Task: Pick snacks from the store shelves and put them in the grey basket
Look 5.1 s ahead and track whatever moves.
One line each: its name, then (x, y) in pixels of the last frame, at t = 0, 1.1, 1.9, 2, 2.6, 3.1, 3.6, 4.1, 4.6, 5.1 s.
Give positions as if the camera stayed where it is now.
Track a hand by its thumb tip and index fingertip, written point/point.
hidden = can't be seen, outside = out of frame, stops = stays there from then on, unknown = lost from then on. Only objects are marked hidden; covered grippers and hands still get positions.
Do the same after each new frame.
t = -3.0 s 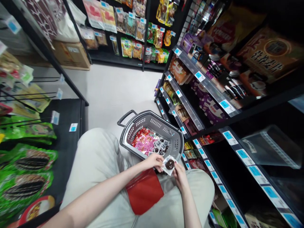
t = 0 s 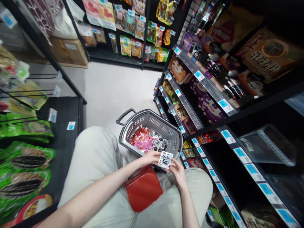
right hand: (169, 166)/(170, 158) (166, 166)/(167, 162) (169, 163)/(166, 160) (169, 163)/(166, 160) (170, 163)/(166, 158) (169, 163)/(166, 159) (170, 164)/(166, 159) (169, 166)/(167, 163) stops

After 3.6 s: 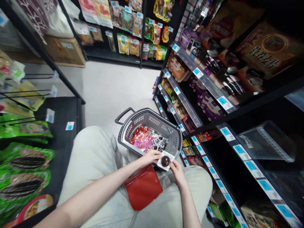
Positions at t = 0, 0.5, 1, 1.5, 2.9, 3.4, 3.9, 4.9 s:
small white packet with dark round snack: (165, 161) (165, 161) (164, 161) (164, 161) (163, 159) (162, 157) stops
left hand: (163, 157)/(164, 158) (163, 157)/(163, 158) (163, 156)/(163, 158) (163, 154)/(162, 158) (162, 166)/(164, 159) (163, 161)/(164, 159) (163, 154)/(161, 159) (163, 159)/(164, 156)
right hand: (169, 162)/(166, 157) (169, 164)/(166, 161) (169, 166)/(167, 164) (168, 163)/(166, 161) stops

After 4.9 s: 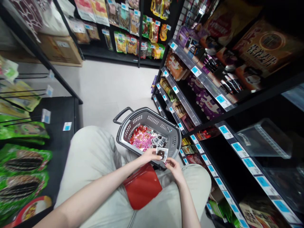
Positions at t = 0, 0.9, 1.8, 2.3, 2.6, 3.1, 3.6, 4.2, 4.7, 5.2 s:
small white packet with dark round snack: (161, 155) (159, 155) (154, 152) (154, 152) (154, 152) (155, 152) (157, 162) (165, 159) (167, 159) (162, 147)
left hand: (162, 158)/(163, 155) (160, 153)/(163, 151) (153, 143)/(162, 150) (153, 143)/(162, 151) (153, 142)/(162, 151) (156, 144)/(163, 150) (160, 167)/(161, 157) (158, 156)/(156, 151) (153, 171)/(152, 164) (153, 170)/(152, 163)
right hand: (165, 164)/(164, 160) (165, 164)/(164, 161) (165, 163)/(164, 160) (165, 163)/(163, 160) (165, 163)/(163, 160) (165, 163)/(163, 161) (164, 164)/(163, 163) (171, 160)/(170, 161) (173, 161)/(172, 161) (174, 162)/(172, 159)

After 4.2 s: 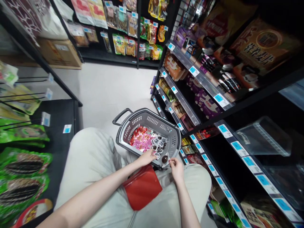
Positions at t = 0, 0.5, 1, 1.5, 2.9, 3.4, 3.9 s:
small white packet with dark round snack: (165, 160) (167, 159) (162, 148) stops
black packet with brown snack: hidden hidden hidden hidden hidden (282, 127) (233, 143)
left hand: (157, 157)/(156, 151) (152, 171)/(152, 164) stops
right hand: (170, 160)/(169, 162) (172, 161)/(171, 162) (173, 162)/(172, 159) (169, 163)/(167, 163) (249, 138)/(247, 136) (284, 137)/(286, 135) (235, 147)/(234, 146)

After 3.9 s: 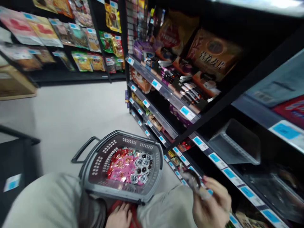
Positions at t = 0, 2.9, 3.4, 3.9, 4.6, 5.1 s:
black packet with brown snack: (195, 182) hidden hidden outside hidden hidden
right hand: (198, 188)/(196, 189) (302, 194)/outside outside outside (258, 222)/(247, 211) (303, 192)/(295, 186)

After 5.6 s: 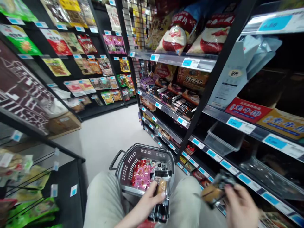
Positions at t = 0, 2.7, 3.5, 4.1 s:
black packet with brown snack: (161, 190) (156, 204) stops
black packet with brown snack: (216, 191) (185, 210) (191, 216) (165, 209)
left hand: (165, 194)/(166, 183) (159, 210)/(159, 187) (158, 207)/(159, 189) (160, 210)/(159, 186)
right hand: (226, 187)/(229, 184) (180, 196)/(177, 199) (187, 200)/(184, 199) (172, 200)/(172, 196)

